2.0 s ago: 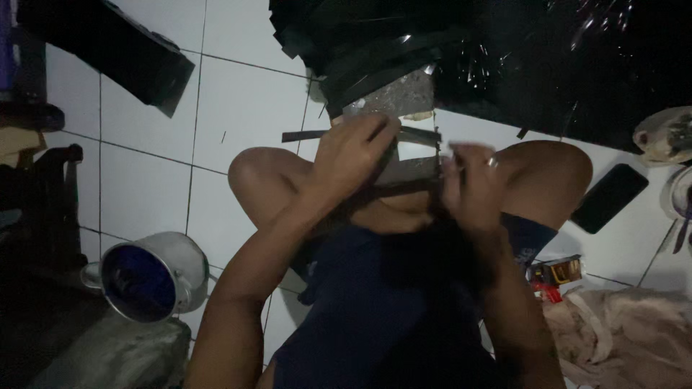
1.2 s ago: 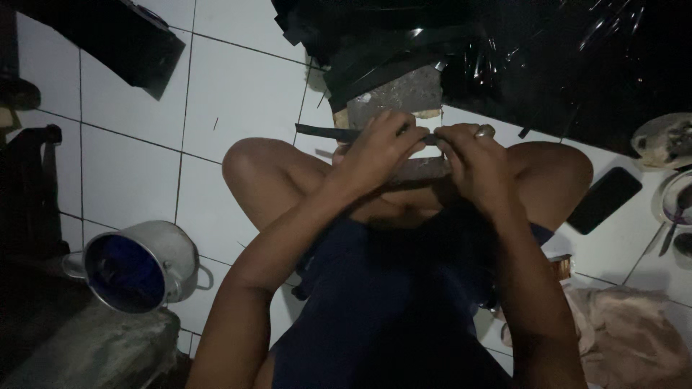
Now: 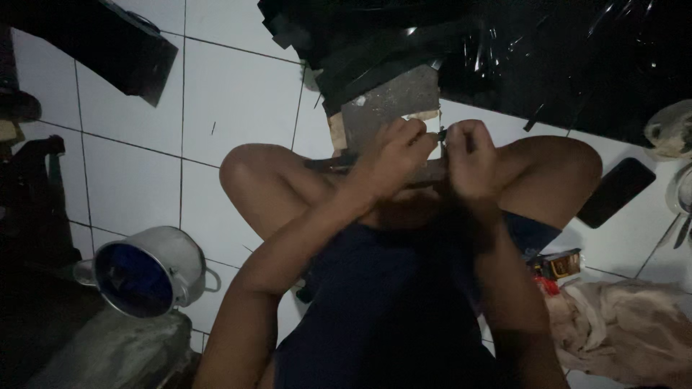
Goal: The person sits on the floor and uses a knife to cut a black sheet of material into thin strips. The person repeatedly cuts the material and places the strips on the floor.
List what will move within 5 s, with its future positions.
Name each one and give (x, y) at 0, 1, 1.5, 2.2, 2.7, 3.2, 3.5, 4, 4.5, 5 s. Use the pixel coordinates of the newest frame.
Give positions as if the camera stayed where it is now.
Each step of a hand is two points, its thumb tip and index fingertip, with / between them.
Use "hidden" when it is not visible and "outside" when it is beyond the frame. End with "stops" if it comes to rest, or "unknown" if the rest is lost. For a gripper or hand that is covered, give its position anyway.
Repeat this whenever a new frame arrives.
thin black strip: (351, 161) (429, 140) (433, 143) (438, 144) (443, 138) (458, 124) (515, 113) (498, 0) hidden hidden
left hand: (426, 163)/(431, 143) (404, 153)/(421, 143) (410, 164)/(425, 144) (411, 156)/(429, 142) (425, 150)/(440, 142) (427, 159)/(444, 140) (424, 156)/(443, 138) (417, 157)/(427, 145) (364, 14)/outside (365, 7)/outside
right hand: (453, 129)/(450, 133) (456, 115)/(455, 128) (460, 106)/(460, 119) (467, 103)/(467, 111) (469, 103)/(467, 114) (506, 93)/(510, 99) (670, 53)/(672, 58) (510, 54)/(514, 43) (485, 109)/(492, 100) (481, 154)/(480, 148)

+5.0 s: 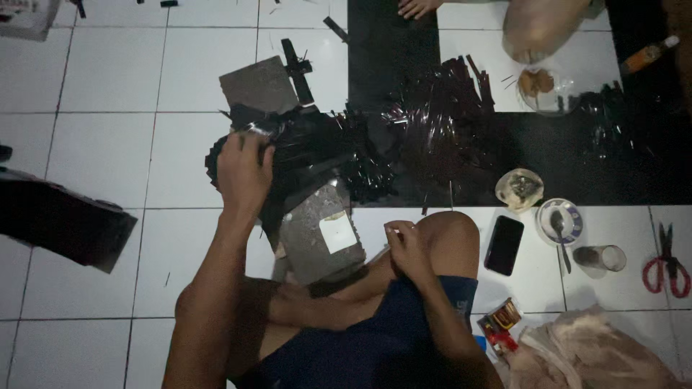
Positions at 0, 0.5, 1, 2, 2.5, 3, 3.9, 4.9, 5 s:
thin black strip: hidden (328, 231) (324, 234) (302, 247) (291, 260) (352, 228) (361, 230) (365, 220) (370, 218)
left hand: (271, 150)/(262, 140) (325, 241)/(321, 230) (334, 241)/(332, 226) (331, 245)/(339, 232) (346, 238)/(351, 224) (336, 241)/(343, 231) (337, 242)/(348, 228) (346, 238)/(356, 224) (349, 239)/(358, 223)
right hand: (391, 231)/(389, 227) (351, 236)/(349, 220) (347, 238)/(343, 222) (362, 237)/(344, 226) (361, 216)/(363, 220) (363, 208)/(364, 219) (375, 199)/(378, 207) (381, 196)/(381, 197) (387, 195)/(388, 201)

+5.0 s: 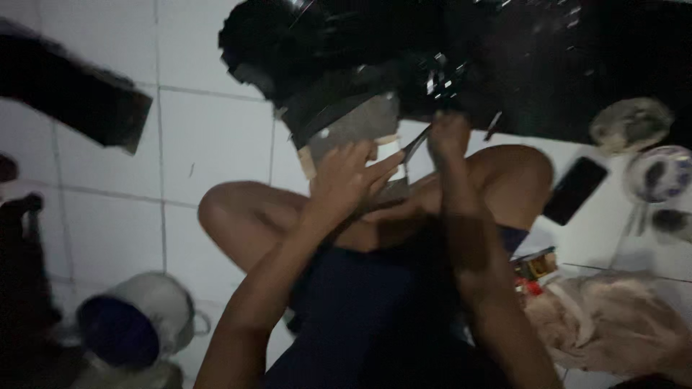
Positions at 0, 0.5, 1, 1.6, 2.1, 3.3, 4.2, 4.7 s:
thin black strip: (414, 145) (449, 143) (382, 184) (326, 178) (302, 182) (391, 166) (400, 164) (404, 163)
left hand: (389, 173)/(403, 156) (400, 172)/(405, 155) (369, 165)/(375, 142) (366, 180)/(366, 156) (367, 189)/(375, 169) (371, 183)/(382, 169) (389, 227)/(392, 167) (389, 224)/(392, 167)
right hand: (438, 116)/(437, 122) (587, 120)/(589, 123) (368, 249)/(367, 232) (385, 171)/(384, 155) (394, 171)/(382, 168) (411, 146)/(412, 158) (420, 133)/(419, 143) (426, 127)/(426, 135)

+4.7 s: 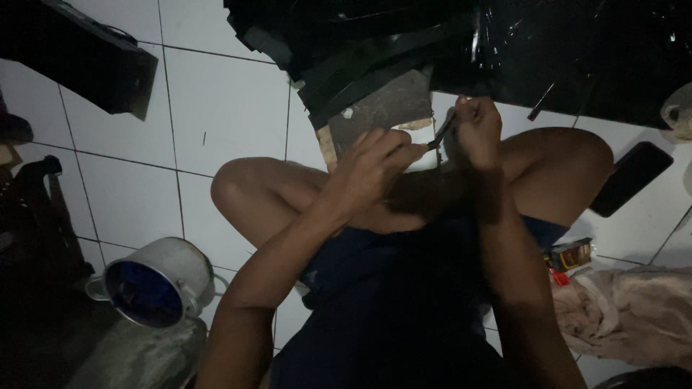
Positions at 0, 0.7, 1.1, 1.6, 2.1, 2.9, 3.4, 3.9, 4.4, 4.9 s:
thin black strip: (435, 143) (439, 138) (450, 129) (459, 82) (468, 33) hidden hidden hidden hidden hidden
thin black strip: hidden hidden hidden hidden hidden hidden hidden (373, 150) (358, 158) (358, 161)
left hand: (414, 215)/(422, 153) (410, 161)/(428, 147) (417, 161)/(443, 147) (409, 166)/(427, 146) (399, 146)/(403, 132) outside outside (346, 172)/(365, 151) (392, 162)/(394, 141) (393, 167)/(395, 152)
right hand: (462, 98)/(461, 107) (467, 94)/(471, 103) (483, 95)/(482, 100) outside/(685, 28) (475, 64)/(476, 59) (474, 121)/(471, 119) (461, 133)/(461, 130) (429, 145)/(428, 124) (406, 154)/(406, 143) (419, 158)/(408, 148)

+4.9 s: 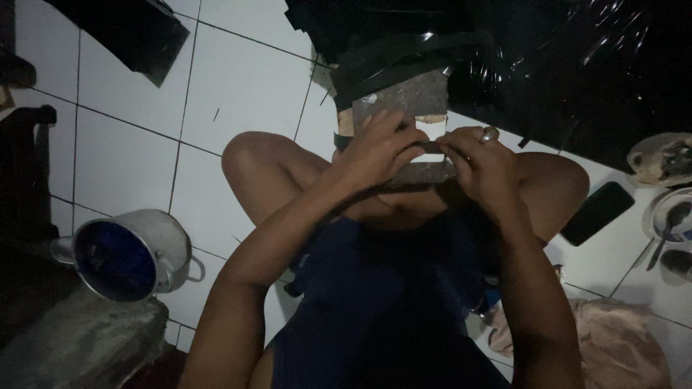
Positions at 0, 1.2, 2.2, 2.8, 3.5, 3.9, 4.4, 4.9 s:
thin black strip: (389, 145) (442, 142) (444, 150) (445, 148) (485, 136) (473, 162) (387, 144) (353, 148)
left hand: (421, 155)/(425, 141) (426, 152)/(437, 142) (425, 153)/(441, 145) (431, 153)/(446, 144) (431, 160)/(451, 145) (459, 142)/(476, 145) (402, 158)/(418, 137) (420, 164)/(428, 148)
right hand: (447, 150)/(440, 138) (461, 128)/(458, 139) (475, 118)/(473, 130) (474, 118)/(474, 125) (605, 103)/(607, 98) (463, 248)/(473, 236) (451, 158)/(452, 142) (445, 162)/(439, 146)

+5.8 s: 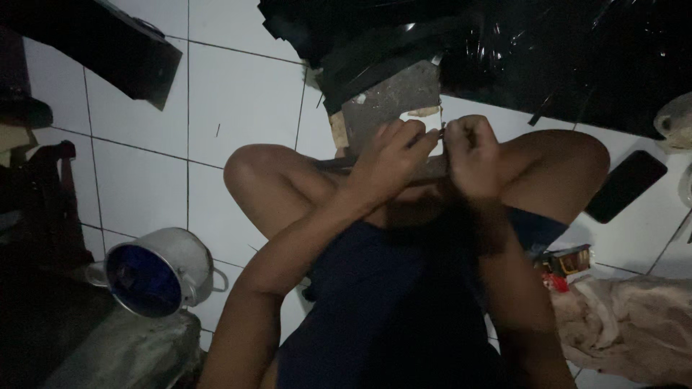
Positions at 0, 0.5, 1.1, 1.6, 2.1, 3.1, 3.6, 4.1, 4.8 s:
thin black strip: (354, 161) (435, 138) (438, 139) (442, 139) (444, 140) (449, 134) (469, 122) hidden hidden
left hand: (423, 155)/(437, 135) (406, 154)/(424, 142) (412, 154)/(429, 141) (412, 155)/(432, 141) (416, 160)/(433, 141) (424, 150)/(444, 136) (432, 155)/(455, 135) (426, 153)/(443, 136) (367, 377)/(431, 314)
right hand: (453, 124)/(451, 129) (456, 117)/(453, 131) (462, 112)/(459, 125) (464, 101)/(462, 115) (464, 94)/(465, 105) (475, 95)/(474, 102) (531, 77)/(529, 80) outside (472, 31)/(481, 1)

